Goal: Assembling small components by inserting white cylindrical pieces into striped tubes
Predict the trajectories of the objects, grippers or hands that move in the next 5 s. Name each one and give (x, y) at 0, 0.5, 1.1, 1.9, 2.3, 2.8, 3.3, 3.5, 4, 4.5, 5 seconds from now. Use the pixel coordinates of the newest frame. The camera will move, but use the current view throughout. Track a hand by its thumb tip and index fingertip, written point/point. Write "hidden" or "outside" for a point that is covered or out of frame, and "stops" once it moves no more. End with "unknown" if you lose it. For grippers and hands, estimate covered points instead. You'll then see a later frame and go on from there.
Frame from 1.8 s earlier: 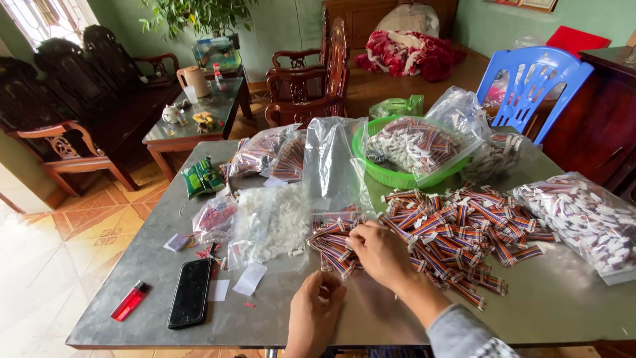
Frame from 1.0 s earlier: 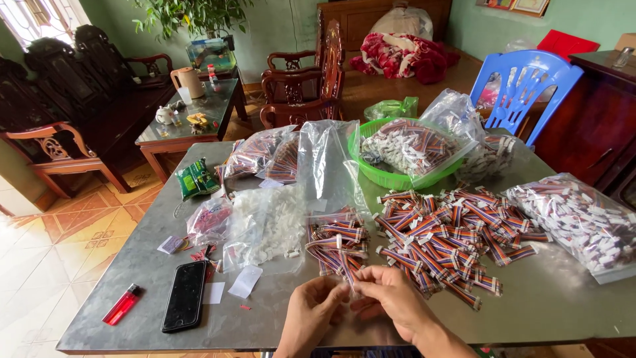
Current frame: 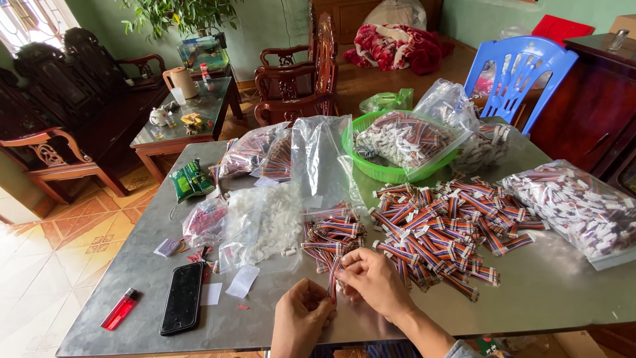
striped ribbon cable: (332, 282) (328, 277) (324, 277) (313, 281) (339, 293) (352, 305) (356, 326) (355, 337) (363, 342) (347, 319) (363, 306)
left hand: (330, 303)/(328, 305) (321, 296)/(320, 297) (319, 298)/(315, 282) (315, 298)/(303, 280) (339, 310)/(329, 286) (353, 329)/(342, 291) (346, 314)/(347, 303) (353, 311)/(347, 316) (358, 310)/(350, 319) (343, 300)/(340, 315) (289, 264)/(289, 266)
right hand: (336, 273)/(342, 271) (346, 270)/(350, 274) (347, 268)/(349, 274) (354, 252)/(369, 227) (337, 314)/(336, 311) (349, 313)/(346, 312) (348, 318)/(355, 327) (346, 322)/(338, 324) (350, 328)/(361, 338) (347, 307)/(339, 311) (360, 305)/(365, 318)

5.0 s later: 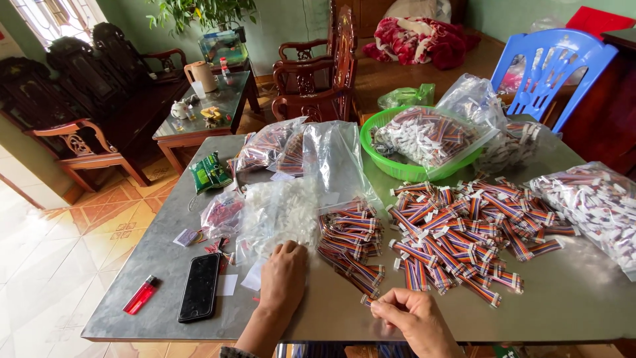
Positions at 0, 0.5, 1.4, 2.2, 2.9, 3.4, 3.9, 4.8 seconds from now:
small white connector: hidden (351, 294) (365, 307) (367, 314) stops
left hand: (302, 259)/(302, 262) (352, 297)/(353, 295) (360, 304)/(366, 305) (365, 314)/(369, 307) (364, 315)/(367, 307) (363, 311)/(367, 306) (362, 314)/(368, 309) (361, 309)/(367, 320)
right hand: (373, 305)/(377, 318) (375, 306)/(381, 318) (375, 310)/(382, 327) (375, 315)/(381, 330) (374, 313)/(378, 327) (375, 320)/(382, 330) (371, 320)/(378, 334) (369, 318)/(369, 330)

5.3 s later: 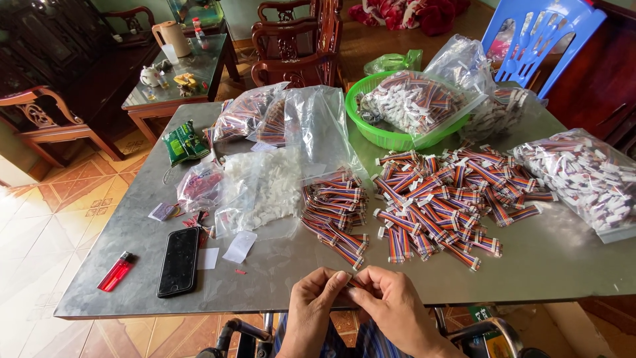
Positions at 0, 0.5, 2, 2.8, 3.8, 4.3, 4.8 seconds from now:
striped ribbon cable: (347, 255) (347, 255) (345, 242) (354, 252) (353, 302) (353, 283) (364, 274)
left hand: (345, 273)/(350, 287) (344, 272)/(347, 287) (346, 271)/(353, 260) (355, 277)/(355, 281) (348, 274)/(347, 279) (342, 267)/(339, 274) (279, 224)/(275, 215)
right hand: (350, 290)/(352, 299) (351, 281)/(352, 293) (348, 248)/(357, 237) (348, 267)/(346, 270) (350, 288)/(343, 292) (346, 280)/(342, 282) (360, 278)/(363, 288)

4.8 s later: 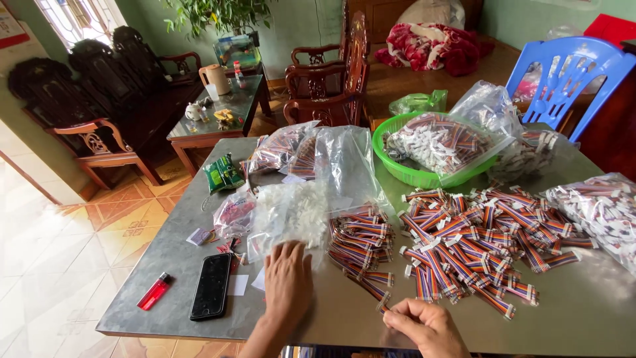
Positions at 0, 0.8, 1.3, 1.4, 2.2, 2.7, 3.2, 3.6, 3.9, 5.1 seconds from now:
striped ribbon cable: (392, 312) (392, 316) (395, 317) (397, 317) (393, 317) (394, 317) (396, 325) stops
small white connector: hidden hidden hidden hidden (376, 311) (378, 314) (383, 322) stops
handful of white connectors: (301, 237) (313, 270) (310, 268) (309, 275) stops
left hand: (308, 256)/(305, 246) (323, 276)/(330, 269) (345, 286)/(345, 284) (355, 299)/(352, 289) (372, 306)/(376, 307) (372, 311)/(377, 309) (379, 326)/(383, 315) stops
right hand: (388, 316)/(390, 327) (387, 317)/(388, 331) (388, 317)/(395, 332) (390, 317)/(396, 330) (388, 319)/(389, 330) (388, 322)/(391, 333) (393, 325)/(408, 343) (393, 327)/(400, 342) (391, 325)/(403, 340) (389, 327)/(393, 340)

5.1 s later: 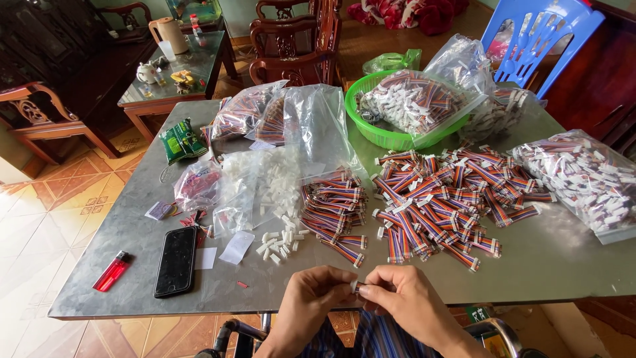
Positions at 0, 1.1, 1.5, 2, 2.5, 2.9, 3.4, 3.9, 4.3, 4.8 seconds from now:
striped ribbon cable: (368, 287) (363, 283) (361, 286) (392, 240) hidden hidden hidden hidden hidden hidden
striped ribbon cable: (347, 253) (347, 253) (347, 253) (347, 253) (346, 259) (356, 254) (356, 262) (362, 271) (363, 275) (362, 278)
left hand: (352, 288)/(356, 280) (348, 274)/(350, 288) (348, 276)/(351, 291) (330, 263)/(332, 258) (331, 265)/(331, 263) (356, 265)/(372, 264) (354, 282)/(346, 263) (357, 293)/(344, 260) (357, 298)/(345, 261) (359, 303)/(349, 269)
right hand: (361, 289)/(364, 301) (355, 283)/(354, 294) (351, 286)/(348, 298) (378, 246)/(387, 239) (360, 267)/(363, 272) (369, 266)/(369, 264) (354, 283)/(350, 278) (356, 284)/(356, 280) (355, 287)/(357, 281) (359, 282)/(358, 288)

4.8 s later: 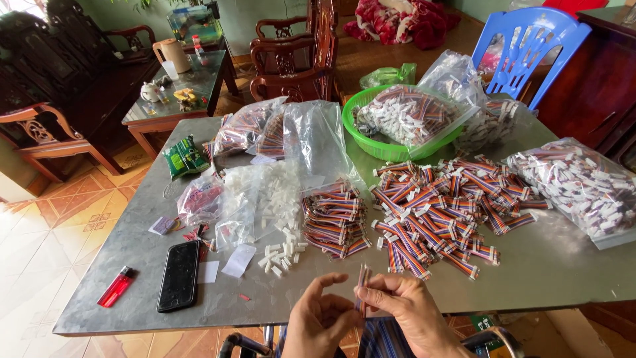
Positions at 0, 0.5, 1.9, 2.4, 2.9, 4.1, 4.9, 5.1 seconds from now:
striped ribbon cable: (362, 289) (359, 288) (358, 320) (365, 329) (345, 312) (374, 293) stops
small white connector: hidden hidden hidden hidden hidden (335, 285) (350, 289) (351, 291)
left hand: (359, 314)/(348, 281) (357, 308)/(344, 262) (360, 299)/(351, 301) (361, 299)/(357, 303) (337, 290)/(335, 303) (339, 287)/(334, 287) (345, 287)/(352, 282) (346, 289)/(350, 285)
right hand: (358, 293)/(358, 299) (352, 304)/(353, 302) (352, 308)/(360, 317) (350, 311)/(366, 322) (341, 301)/(338, 309) (363, 293)/(360, 301) (363, 294)/(366, 302) (363, 294)/(372, 309)

